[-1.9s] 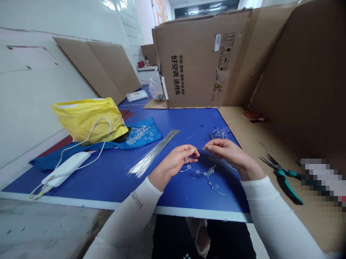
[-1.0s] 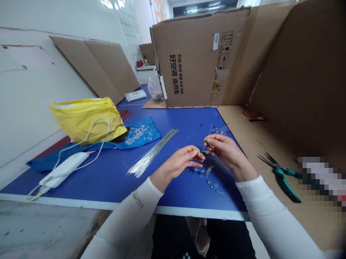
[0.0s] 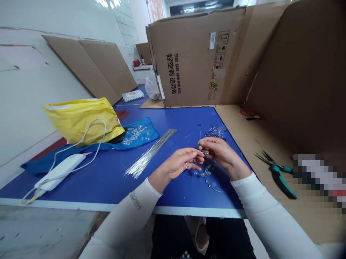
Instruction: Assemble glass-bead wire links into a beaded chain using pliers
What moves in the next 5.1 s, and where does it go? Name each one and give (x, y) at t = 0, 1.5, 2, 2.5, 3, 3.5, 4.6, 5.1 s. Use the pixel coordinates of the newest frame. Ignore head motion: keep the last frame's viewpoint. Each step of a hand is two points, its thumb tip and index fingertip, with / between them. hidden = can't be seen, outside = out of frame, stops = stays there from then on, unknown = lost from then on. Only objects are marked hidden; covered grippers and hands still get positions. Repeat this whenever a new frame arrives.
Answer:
green-handled needle-nose pliers: (275, 168) (275, 169) (279, 168) (234, 166) (223, 160) stops
left hand: (200, 152)/(203, 156) (196, 147)/(198, 148) (195, 146)/(198, 148) (196, 149)/(200, 151) (196, 149)/(200, 150) (197, 149)/(199, 150) (198, 150)/(200, 152) (197, 151)/(200, 153)
right hand: (200, 143)/(202, 147) (274, 179)/(274, 166) (283, 176)/(279, 164) (232, 169)/(237, 158) (224, 161)/(226, 153) (224, 161)/(223, 152) stops

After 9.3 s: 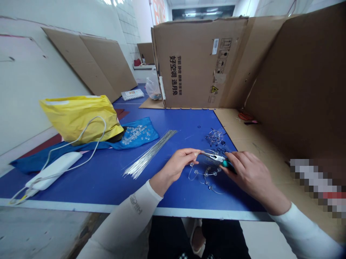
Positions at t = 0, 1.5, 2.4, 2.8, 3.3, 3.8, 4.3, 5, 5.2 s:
green-handled needle-nose pliers: (225, 161) (226, 162) (214, 143) (216, 146) (225, 162) stops
glass-bead wire chain: (205, 175) (205, 176) (206, 182) (203, 182) (202, 177) stops
left hand: (200, 154)/(203, 152) (199, 156)/(204, 153) (203, 165)/(209, 164) (201, 159)/(204, 158) (197, 154)/(201, 153) stops
right hand: (223, 166)/(225, 156) (225, 166)/(226, 155) (207, 149)/(208, 147) (211, 149)/(211, 146) (223, 165)/(224, 157) (222, 165)/(222, 157) unknown

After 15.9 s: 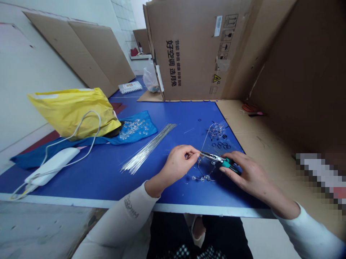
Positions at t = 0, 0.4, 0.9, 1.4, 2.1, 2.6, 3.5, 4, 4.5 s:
green-handled needle-nose pliers: (226, 162) (226, 162) (227, 163) (228, 163) (227, 161) (237, 151) (253, 156) stops
glass-bead wire chain: (203, 175) (204, 175) (203, 175) (203, 175) (202, 172) (201, 170) (201, 165) (199, 169) (200, 165)
left hand: (197, 154)/(201, 156) (197, 154)/(200, 157) (197, 154)/(200, 158) (198, 154)/(201, 158) (198, 152)/(200, 154) (196, 146)/(197, 147) (190, 140)/(192, 142) (194, 146)/(195, 146) (198, 148)/(199, 155)
right hand: (222, 168)/(221, 160) (222, 168)/(221, 159) (222, 168)/(221, 161) (223, 168)/(222, 160) (222, 166)/(220, 159) (230, 154)/(232, 148) (238, 147)/(233, 147) (207, 149)/(205, 152) (206, 153)/(205, 158)

